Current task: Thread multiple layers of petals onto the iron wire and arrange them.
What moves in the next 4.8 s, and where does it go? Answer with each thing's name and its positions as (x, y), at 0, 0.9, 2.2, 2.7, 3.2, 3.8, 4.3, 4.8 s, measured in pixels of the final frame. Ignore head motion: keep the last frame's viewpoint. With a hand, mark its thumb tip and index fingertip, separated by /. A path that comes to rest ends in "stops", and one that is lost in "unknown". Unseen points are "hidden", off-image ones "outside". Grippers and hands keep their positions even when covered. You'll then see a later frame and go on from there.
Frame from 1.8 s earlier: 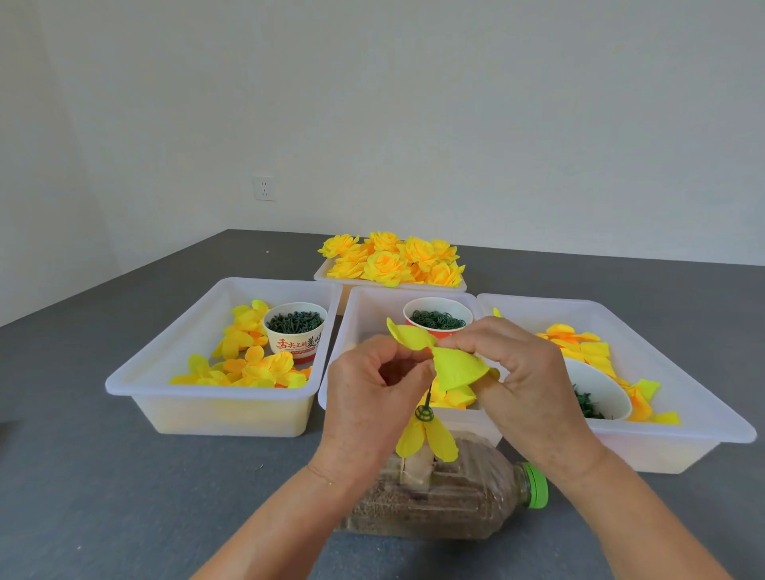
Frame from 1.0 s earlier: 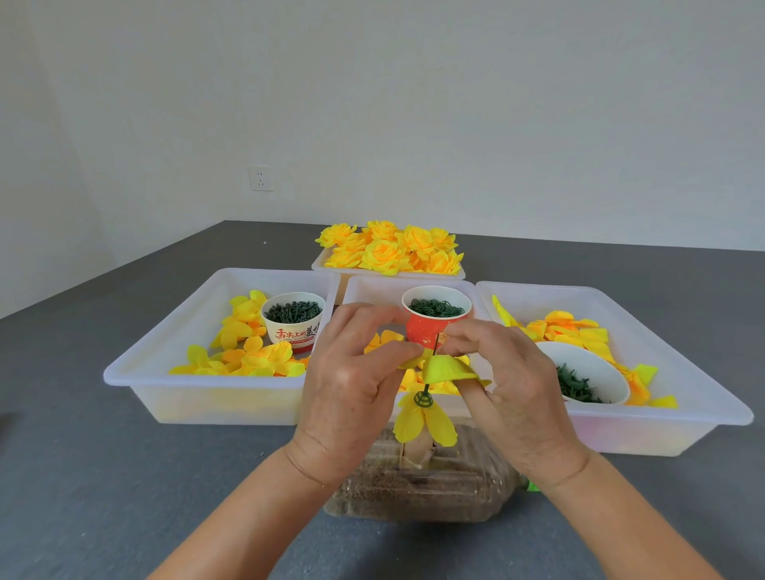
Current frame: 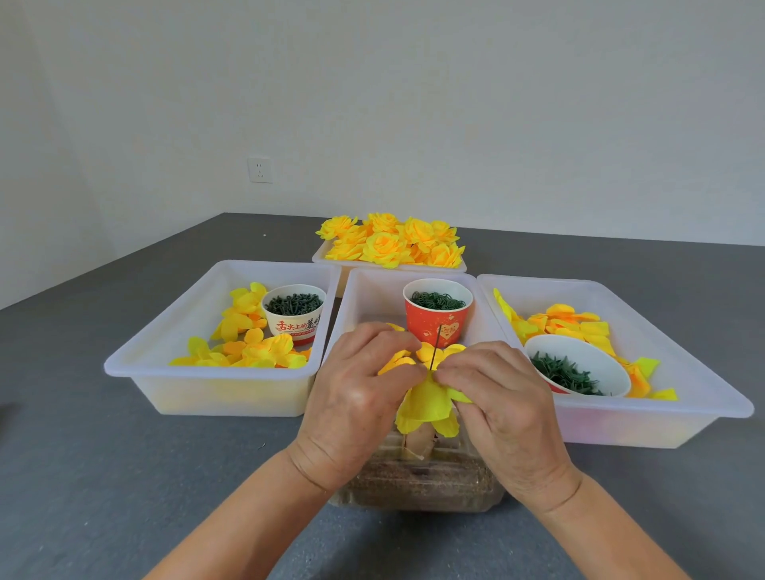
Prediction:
yellow rounded petal layer: (427, 397) (424, 411) (431, 412) (430, 408) (432, 409) (426, 405) stops
yellow rounded petal layer: (440, 355) (440, 355) (440, 355) (425, 354) (432, 345) (436, 326) (420, 319) (436, 291)
left hand: (414, 360)/(418, 368) (414, 369)/(415, 378) (438, 383)/(431, 387) (437, 381)/(429, 387) (436, 381)/(428, 386) (412, 310)/(416, 352) (403, 314)/(403, 318) (411, 285)/(420, 284)
right hand: (453, 369)/(440, 373) (444, 378)/(437, 386) (454, 346)/(453, 344) (445, 368)/(448, 373) (433, 332)/(434, 339) (435, 322)/(430, 307) (445, 295)/(421, 310) (431, 299)/(428, 285)

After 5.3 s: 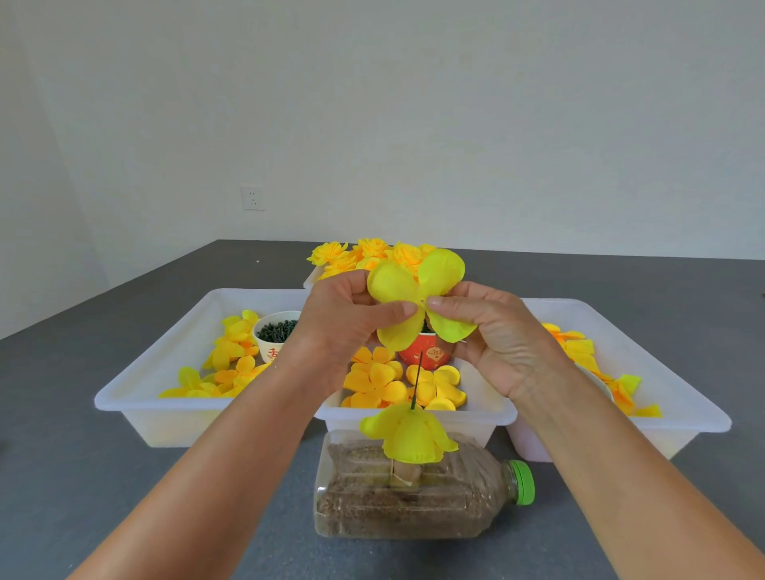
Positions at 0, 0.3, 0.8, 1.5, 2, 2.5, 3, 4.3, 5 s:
yellow rounded petal layer: (421, 298) (422, 306) (418, 338) (418, 347) (417, 342) (421, 356) (418, 371) (416, 400) (414, 405)
left hand: (413, 308)/(409, 288) (412, 309)/(415, 294) (413, 338)/(416, 328) (418, 350)/(420, 341) (411, 339)/(418, 334) (420, 355)/(423, 353) (418, 362)/(419, 359) (403, 394)/(404, 379) (400, 399)/(401, 386)
right hand: (422, 304)/(421, 293) (427, 313)/(419, 295) (417, 343)/(417, 328) (414, 354)/(424, 343) (416, 345)/(420, 333) (417, 361)/(424, 351) (420, 370)/(418, 356) (421, 400)/(413, 384) (419, 404)/(412, 388)

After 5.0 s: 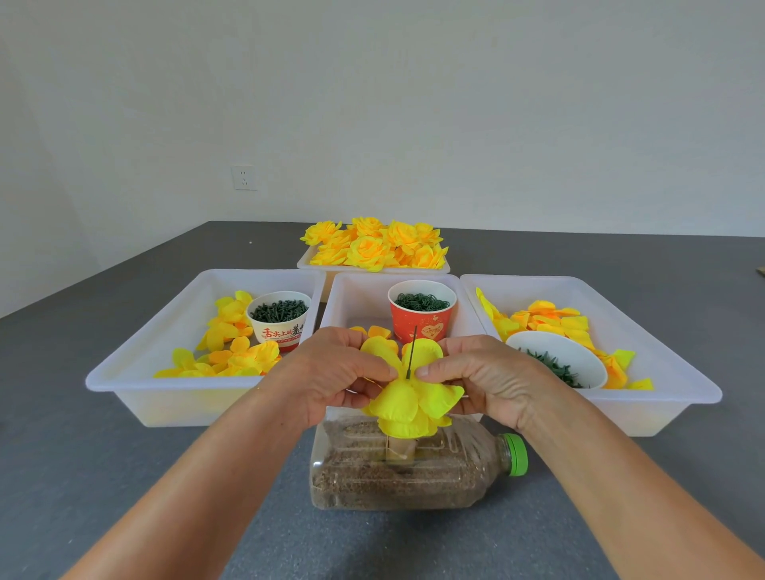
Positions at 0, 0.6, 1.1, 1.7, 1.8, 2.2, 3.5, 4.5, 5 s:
yellow rounded petal layer: (409, 380) (408, 382) (407, 385) (400, 390) (400, 390) (400, 399) (403, 406) (411, 409) (412, 409)
left hand: (395, 375)/(396, 362) (392, 382)/(395, 356) (393, 391)/(398, 363) (392, 387)/(393, 360) (390, 387)/(393, 362) (392, 391)/(396, 370) (413, 375)/(414, 368) (416, 380)/(409, 386) (420, 388)/(416, 391)
right hand: (413, 380)/(407, 364) (414, 384)/(405, 366) (410, 389)/(404, 364) (410, 382)/(401, 376) (407, 384)/(398, 377) (396, 395)/(395, 381) (391, 390)/(401, 385) (405, 399)/(417, 387) (431, 365)/(436, 362)

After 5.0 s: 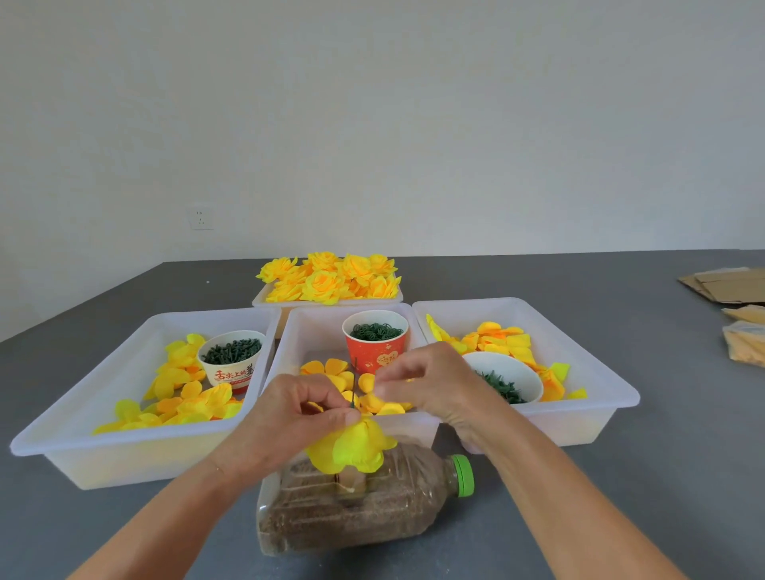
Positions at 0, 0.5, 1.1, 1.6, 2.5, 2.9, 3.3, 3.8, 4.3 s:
yellow pointed petal layer: (440, 332) (437, 333) (449, 322) (434, 298) (347, 356) (342, 355) (342, 362) (349, 376) (348, 380)
left hand: (360, 418)/(356, 422) (360, 417)/(350, 420) (361, 416)/(349, 421) (361, 416)/(348, 422) (362, 415)/(356, 420) (361, 415)/(351, 417) (360, 417)/(351, 419) (336, 407)/(350, 409) (356, 439)/(355, 409)
right hand: (372, 394)/(376, 391) (442, 328)/(453, 333) (463, 319)/(460, 308) (442, 310)/(447, 301) (351, 366)/(346, 356) (353, 362)/(345, 351) (347, 364)/(344, 346) (361, 372)/(347, 363) (357, 375)/(345, 368)

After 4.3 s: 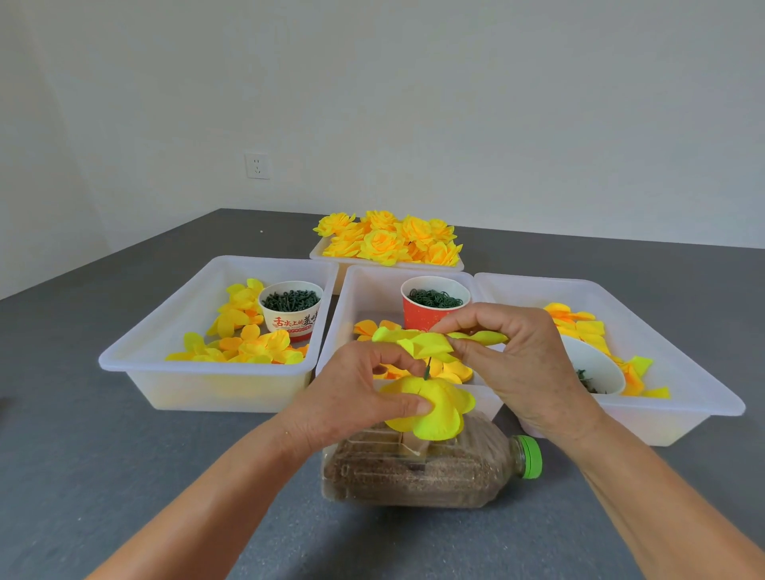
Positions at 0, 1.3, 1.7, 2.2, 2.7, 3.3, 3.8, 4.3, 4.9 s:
yellow rounded petal layer: (430, 405) (427, 426) stops
yellow pointed petal layer: (430, 343) (413, 378) (416, 384) (420, 383) (420, 379) (415, 384) (417, 388) (416, 396) (427, 403)
left hand: (430, 405)/(432, 374) (388, 374)/(385, 335) (393, 369)/(413, 350) (389, 374)/(406, 368) (389, 371)/(405, 366) (395, 363)/(413, 361) (387, 375)/(411, 360) (382, 384)/(399, 391) (445, 371)/(435, 372)
right hand: (440, 339)/(431, 330) (446, 378)/(422, 363) (455, 374)/(425, 372) (455, 369)/(429, 367) (447, 367)/(432, 367) (452, 367)/(436, 370) (454, 386)/(430, 381) (456, 400)/(432, 391) (416, 377)/(424, 377)

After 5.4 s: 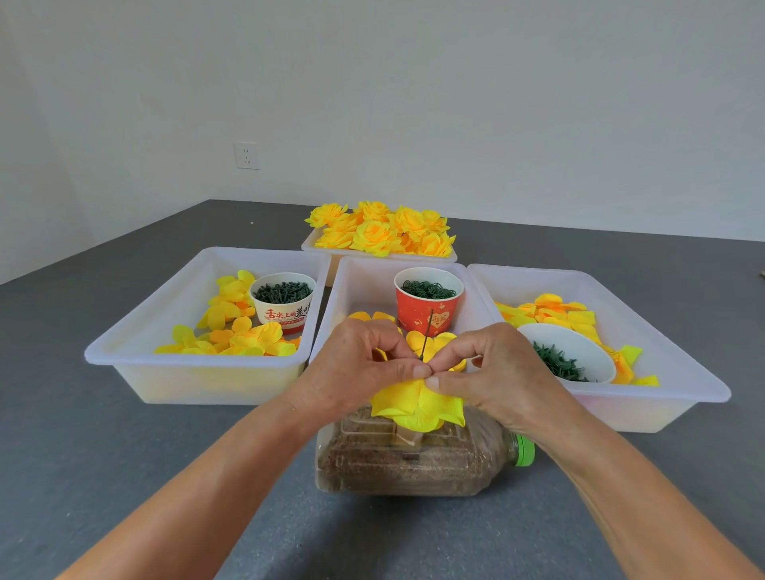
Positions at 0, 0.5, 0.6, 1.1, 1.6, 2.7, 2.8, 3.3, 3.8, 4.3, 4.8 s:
yellow pointed petal layer: hidden hidden hidden (504, 309) (537, 291) (447, 292) (440, 302) (451, 300) (487, 276) (439, 309) (430, 303)
right hand: (418, 376)/(420, 373) (436, 365)/(444, 366) (479, 330)/(486, 330) (511, 331)/(522, 323) (571, 294)/(566, 293) (448, 309)/(450, 296) (442, 312)/(446, 297) (467, 310)/(456, 299) (477, 280)/(477, 267) (424, 312)/(428, 287) (416, 304)/(413, 302)

